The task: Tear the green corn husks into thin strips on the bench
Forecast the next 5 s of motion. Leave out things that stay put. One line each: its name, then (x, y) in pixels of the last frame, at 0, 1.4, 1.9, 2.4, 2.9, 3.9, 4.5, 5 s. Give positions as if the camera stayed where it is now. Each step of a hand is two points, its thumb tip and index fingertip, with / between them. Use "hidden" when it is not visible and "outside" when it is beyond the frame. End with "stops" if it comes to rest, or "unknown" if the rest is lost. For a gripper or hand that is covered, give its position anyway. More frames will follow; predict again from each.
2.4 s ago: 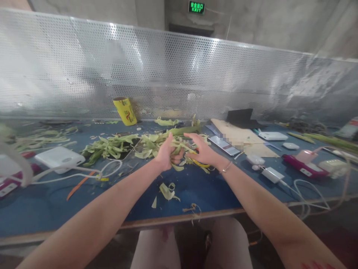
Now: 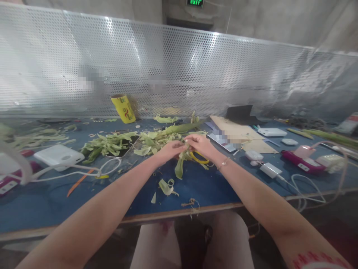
bunch of torn green husk strips: (181, 157) (173, 142) (174, 144) stops
left hand: (188, 146)/(185, 149) (171, 149)/(169, 140) (169, 136)/(164, 136) (158, 133)/(160, 141) (158, 147)/(161, 147) unknown
right hand: (185, 141)/(185, 140) (185, 153)/(183, 153) (185, 153)/(183, 153) (184, 153)/(183, 153) (183, 152)/(182, 151) (185, 151)/(182, 153) (186, 150)/(182, 150) (183, 153)/(182, 149)

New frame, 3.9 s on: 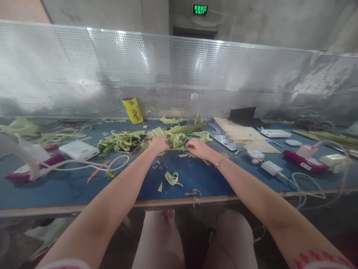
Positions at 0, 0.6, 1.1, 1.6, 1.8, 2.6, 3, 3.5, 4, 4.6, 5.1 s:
broad pale green corn husk: hidden hidden hidden hidden hidden (162, 135) (163, 133) (183, 138) (185, 147) stops
right hand: (188, 149)/(186, 150) (189, 147)/(186, 147) (187, 150)/(185, 147) (187, 151)/(185, 148) (187, 151)/(185, 148) (187, 151)/(185, 149) (187, 150)/(186, 148) (189, 139)/(189, 133) (190, 139)/(188, 137) (190, 139)/(189, 136) (190, 138)/(190, 138)

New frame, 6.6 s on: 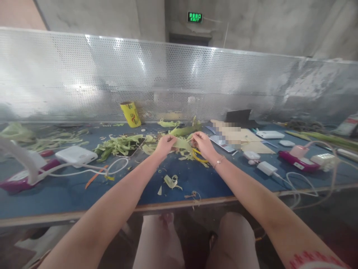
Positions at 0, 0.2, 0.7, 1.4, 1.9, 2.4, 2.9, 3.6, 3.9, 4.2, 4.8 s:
broad pale green corn husk: (181, 143) (175, 143) (182, 149) (184, 149) (183, 148) (184, 149) (186, 150) stops
left hand: (178, 139)/(176, 140) (172, 137)/(171, 138) (181, 141)/(178, 142) (183, 145)/(179, 140) (183, 144)/(182, 140) (183, 143)/(182, 141) (185, 145)/(181, 143) (183, 140)/(181, 140) (183, 142)/(181, 141) (184, 143)/(182, 141) (184, 145)/(182, 142)
right hand: (193, 135)/(194, 137) (198, 133)/(198, 135) (188, 142)/(186, 141) (186, 145)/(186, 142) (188, 143)/(186, 143) stops

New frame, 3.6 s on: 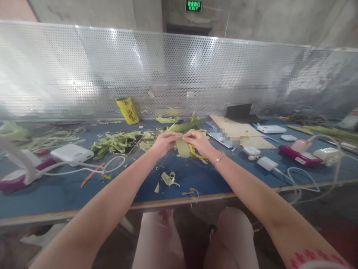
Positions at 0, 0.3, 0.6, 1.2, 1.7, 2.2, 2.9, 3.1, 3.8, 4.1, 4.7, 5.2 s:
broad pale green corn husk: (183, 146) (183, 147) (183, 147) (184, 148) (183, 152) (183, 152) (185, 152) (182, 152) (178, 152) (177, 149) (182, 147) (182, 149)
left hand: (180, 136)/(178, 136) (180, 138)/(178, 138) (182, 140)/(180, 138) (182, 141)/(180, 138) (183, 142)/(181, 141) (183, 143)/(180, 140) (185, 142)/(180, 141) (186, 143)/(182, 139) (185, 143)/(182, 141) (182, 138)/(179, 140) (181, 135)/(179, 137) (183, 139)/(181, 139)
right hand: (183, 139)/(183, 139) (183, 139)/(183, 139) (184, 139)/(184, 138) (185, 138)/(184, 138) (182, 141)/(181, 140) (183, 140)/(183, 140) (184, 139)/(184, 138) (185, 139)/(184, 139) (188, 136)/(188, 136) (193, 132)/(194, 133) (186, 135)/(184, 136) (184, 140)/(182, 140)

